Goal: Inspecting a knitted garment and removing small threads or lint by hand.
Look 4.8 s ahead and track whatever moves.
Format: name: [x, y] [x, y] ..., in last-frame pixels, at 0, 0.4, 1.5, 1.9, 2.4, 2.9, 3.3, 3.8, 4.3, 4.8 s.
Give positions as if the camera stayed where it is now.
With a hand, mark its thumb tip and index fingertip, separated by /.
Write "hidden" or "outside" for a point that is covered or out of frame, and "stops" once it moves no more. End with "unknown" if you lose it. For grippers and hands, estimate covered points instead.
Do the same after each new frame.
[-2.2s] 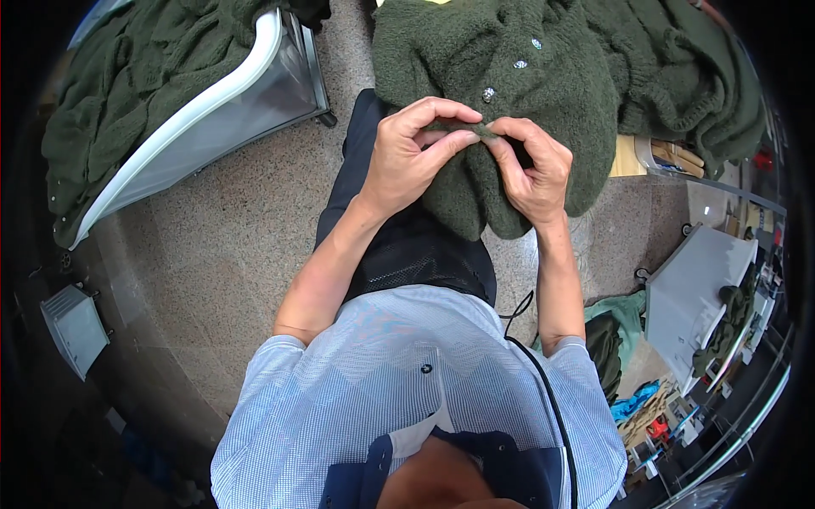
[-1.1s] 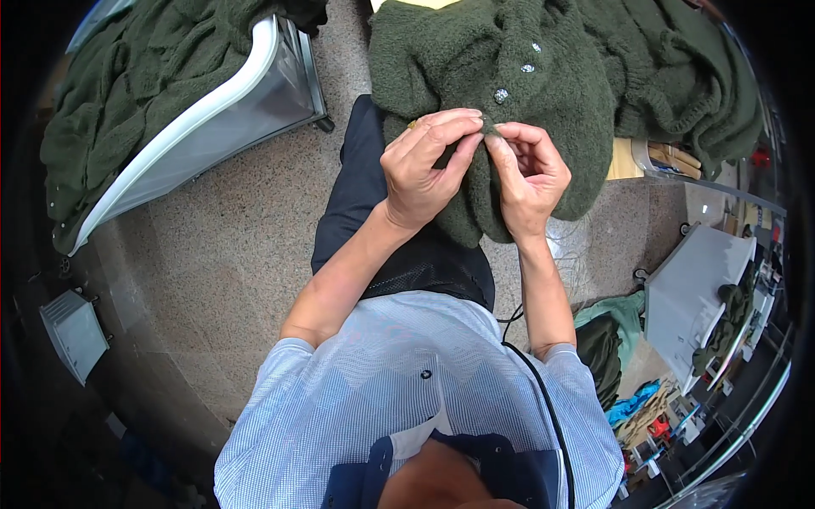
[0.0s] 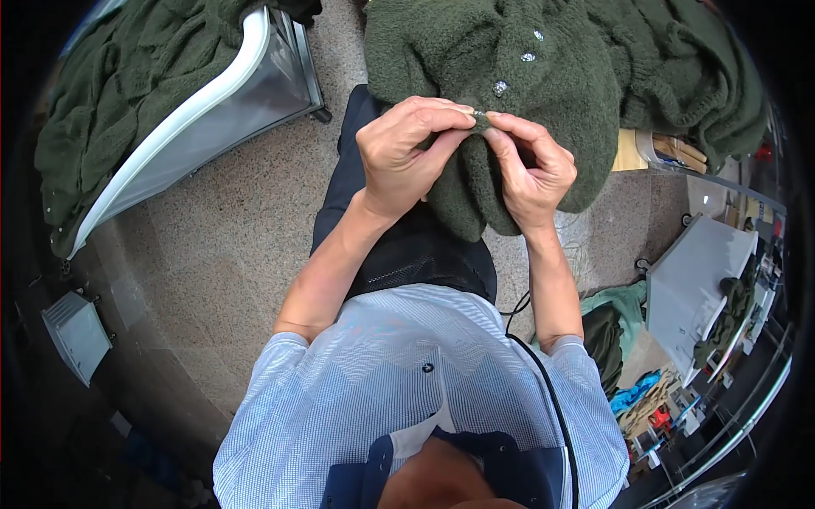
dark green knitted cardigan: [503, 79] [501, 78] [505, 73] [504, 68] [508, 58] [514, 100] [502, 92] [502, 106] [493, 110] [502, 105]
left hand: [468, 126]/[468, 117] [468, 122]/[466, 116] [468, 116]/[462, 106] [471, 120]/[475, 112] [469, 112]/[487, 79] [496, 94]/[542, 38] [476, 145]/[465, 119] [427, 153]/[435, 135] [379, 188]/[388, 170] [433, 222]/[435, 215]
right hand: [487, 130]/[491, 115] [491, 125]/[495, 113] [484, 122]/[485, 114] [494, 116]/[502, 99] [479, 126]/[514, 61] [528, 91]/[556, 51] [499, 142]/[523, 110] [561, 159]/[529, 147] [515, 220]/[525, 189] [491, 228]/[507, 225]

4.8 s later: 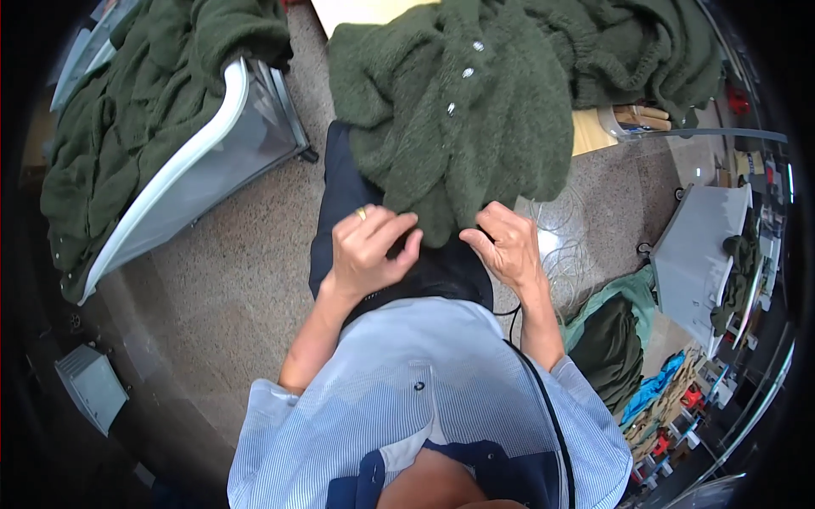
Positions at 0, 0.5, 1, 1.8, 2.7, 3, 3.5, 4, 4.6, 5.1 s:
dark green knitted cardigan: [456, 112] [450, 87] [442, 99] [455, 91] [496, 107] [481, 110] [485, 112] [481, 115] stops
left hand: [412, 229]/[411, 220] [426, 150]/[458, 150] [374, 153]/[369, 125] [311, 46]/[324, 23] [389, 194]/[386, 192] [388, 169]/[384, 164] [324, 83]/[350, 105] [281, 80]/[297, 108] [302, 118]/[313, 121] [349, 160]/[340, 156]
right hand: [468, 227]/[483, 222] [496, 80]/[493, 46] [469, 138]/[486, 110] outside [678, 91]/[666, 91] [638, 121]/[628, 115] [642, 137]/[631, 120] [651, 125]/[634, 110] [585, 172]/[585, 140] [609, 174]/[600, 126]

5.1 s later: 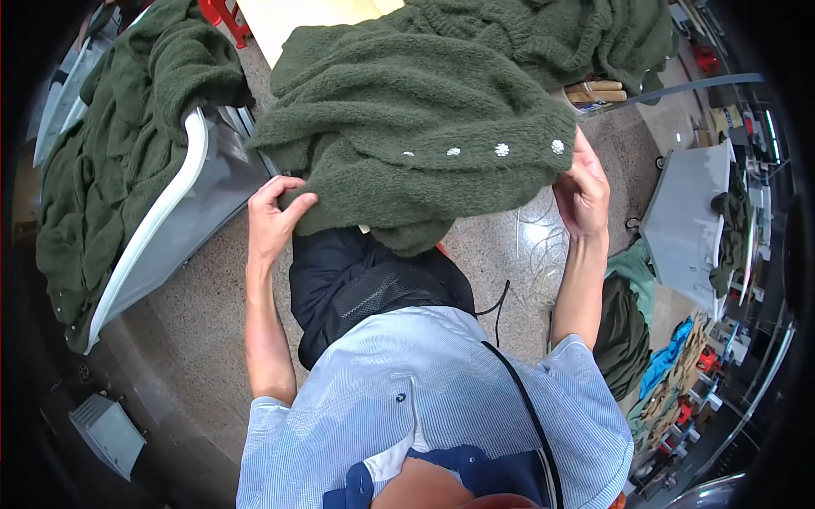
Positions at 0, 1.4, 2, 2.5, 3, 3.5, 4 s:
dark green knitted cardigan: [414, 127] [412, 110] [402, 120] [379, 112] [381, 114] [401, 123] [401, 127]
left hand: [307, 190]/[300, 187] [375, 159]/[376, 159] [429, 182]/[442, 166] [408, 186]/[418, 179] [413, 198]/[422, 188] [390, 178]/[400, 177] [375, 188]/[384, 187]
right hand: [559, 159]/[544, 112] [563, 152]/[548, 132] [555, 163]/[545, 136] [440, 186]/[434, 165] [435, 182]/[431, 171] [499, 173]/[504, 163] [509, 161]/[518, 185]

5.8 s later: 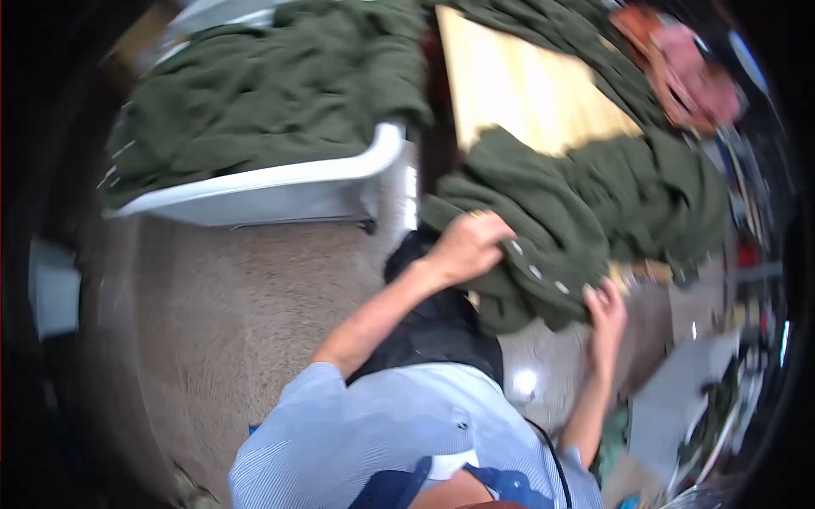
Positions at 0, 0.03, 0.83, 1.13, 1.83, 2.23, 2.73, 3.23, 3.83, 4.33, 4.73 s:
dark green knitted cardigan: [528, 229] [523, 227] [564, 247] [562, 248] [315, 89] [354, 73] [246, 67] [246, 95] [305, 102] stops
dark green knitted cardigan: [669, 197] [669, 197] [669, 197] [669, 197] [669, 197] [669, 197] [669, 197] [669, 197] [669, 197] [729, 220] [518, 186]
left hand: [490, 249]/[502, 235] [494, 254]/[506, 242] [586, 359]/[607, 278] [546, 218]/[564, 193] outside outside unknown
right hand: [591, 293]/[601, 276] [597, 293]/[607, 276] [734, 304]/[742, 272] [694, 245]/[712, 206] [625, 270]/[631, 249] [609, 273]/[618, 251] [599, 266]/[608, 247] [589, 267]/[604, 249] [673, 195]/[701, 192] [690, 155]/[691, 151] [470, 265]/[493, 227]

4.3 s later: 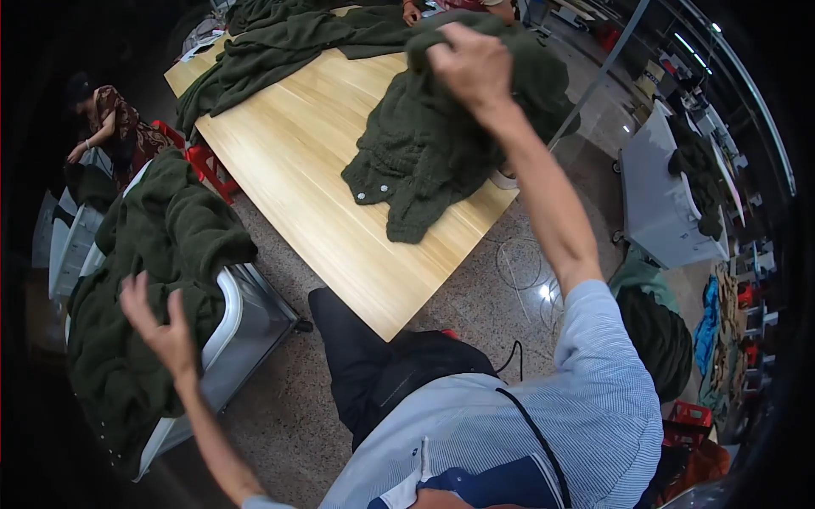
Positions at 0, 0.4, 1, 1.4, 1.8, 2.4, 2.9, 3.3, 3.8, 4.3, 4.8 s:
dark green knitted cardigan: [478, 83] [337, 223] [358, 213] [363, 228] [362, 220] [352, 204] stops
left hand: [169, 292]/[143, 273] [330, 257]/[306, 243] [298, 192]/[297, 182] [341, 258]/[307, 232] [397, 323]/[392, 283] [394, 335]/[390, 301] [396, 338]/[390, 309] [393, 339]/[384, 311] [396, 341]/[385, 311] [413, 307]/[391, 269] [423, 286]/[408, 250]
right hand: [440, 43]/[442, 37] [359, 316]/[346, 275] [437, 213]/[432, 193] [441, 247]/[440, 235] [427, 264]/[427, 240] [452, 286]/[458, 245] unknown

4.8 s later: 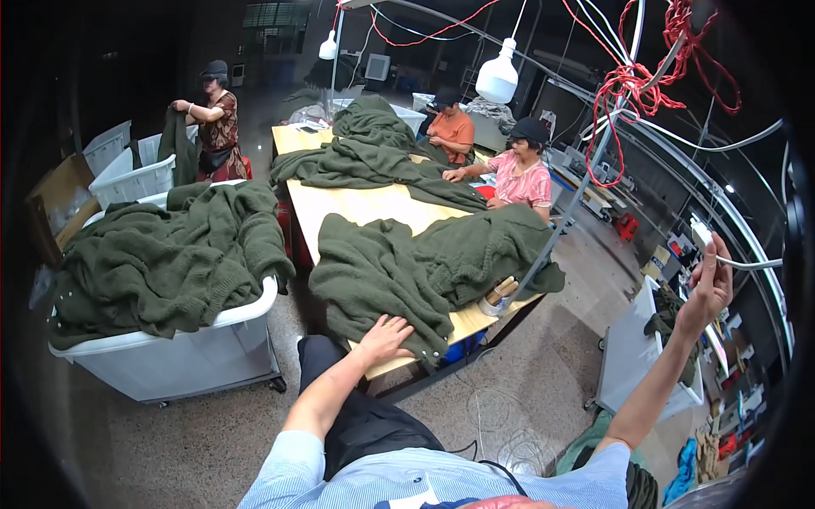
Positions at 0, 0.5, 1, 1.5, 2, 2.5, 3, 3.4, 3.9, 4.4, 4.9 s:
white power socket on cord: [702, 237] [695, 236] [698, 221] [714, 256] [750, 296] [722, 265] [754, 308] [737, 320] [726, 353] [705, 378] [698, 365]
left hand: [413, 355]/[413, 326] [387, 369]/[385, 334] [367, 387]/[350, 356] [358, 392]/[346, 367] [346, 390]/[328, 367] [339, 389]/[322, 369] [323, 391]/[321, 388] [319, 390]/[318, 397] [288, 372]/[311, 391] [228, 359]/[244, 353] [223, 372]/[244, 369]
right hand: [713, 244]/[715, 231] [709, 247]/[711, 231] [713, 231]/[710, 219] [741, 265]/[722, 253] [774, 294]/[761, 292] [745, 264]/[742, 259] [772, 297]/[771, 288] [759, 307]/[753, 308] [746, 339]/[739, 334] [742, 368]/[725, 363] [741, 359]/[724, 355]

